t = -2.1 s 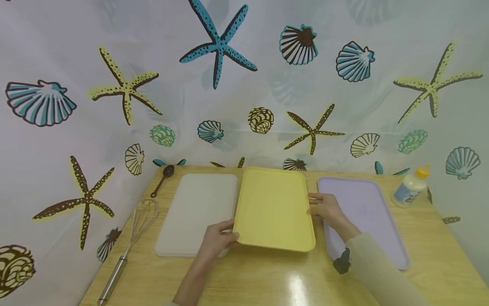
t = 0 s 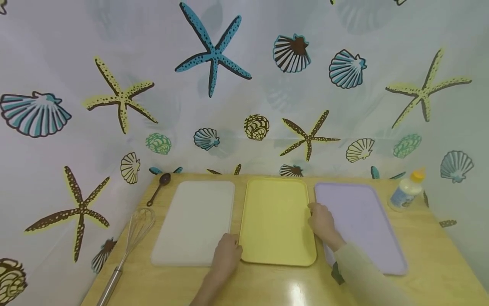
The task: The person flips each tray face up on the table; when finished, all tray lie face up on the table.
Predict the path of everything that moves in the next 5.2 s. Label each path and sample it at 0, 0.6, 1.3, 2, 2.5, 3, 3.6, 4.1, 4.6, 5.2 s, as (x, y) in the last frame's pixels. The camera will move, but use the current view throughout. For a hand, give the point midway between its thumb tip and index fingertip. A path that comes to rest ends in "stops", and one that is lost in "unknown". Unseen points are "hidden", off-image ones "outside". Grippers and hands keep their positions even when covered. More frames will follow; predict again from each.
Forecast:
left hand: (227, 234) (198, 221) (172, 215) (167, 215) (166, 214) stops
right hand: (292, 206) (280, 202) (262, 201) (230, 208) (218, 210) (214, 217) (213, 214) (212, 214) (216, 211) (212, 204)

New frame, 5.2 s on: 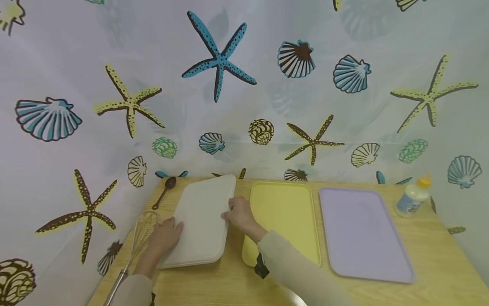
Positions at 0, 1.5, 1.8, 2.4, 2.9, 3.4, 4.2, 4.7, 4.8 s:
white tray: (199, 221) (201, 221) (202, 220) (204, 219) (203, 217) stops
left hand: (172, 214) (178, 234) (179, 241) (179, 245) (180, 245) (183, 243) (186, 236) (189, 231) (188, 231)
right hand: (217, 208) (217, 196) (217, 195) (216, 191) (210, 186) (206, 184) (200, 180) (196, 179) (196, 179)

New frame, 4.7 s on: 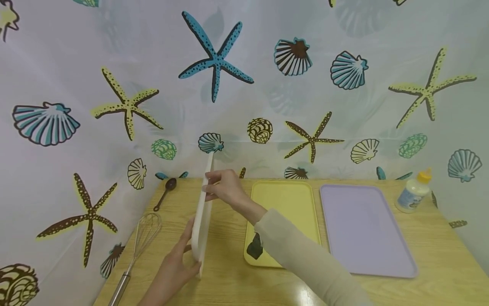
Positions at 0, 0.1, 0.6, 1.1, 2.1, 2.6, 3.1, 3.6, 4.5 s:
white tray: (203, 214) (203, 214) (200, 216) (197, 216) (195, 213) (193, 212) (191, 212) (192, 216) (198, 218)
left hand: (189, 232) (189, 231) (185, 226) (177, 223) (166, 220) (157, 218) (152, 219) (150, 223) (151, 233)
right hand: (196, 179) (195, 179) (190, 180) (184, 179) (211, 213) (209, 219) (210, 221) (216, 222) (224, 215)

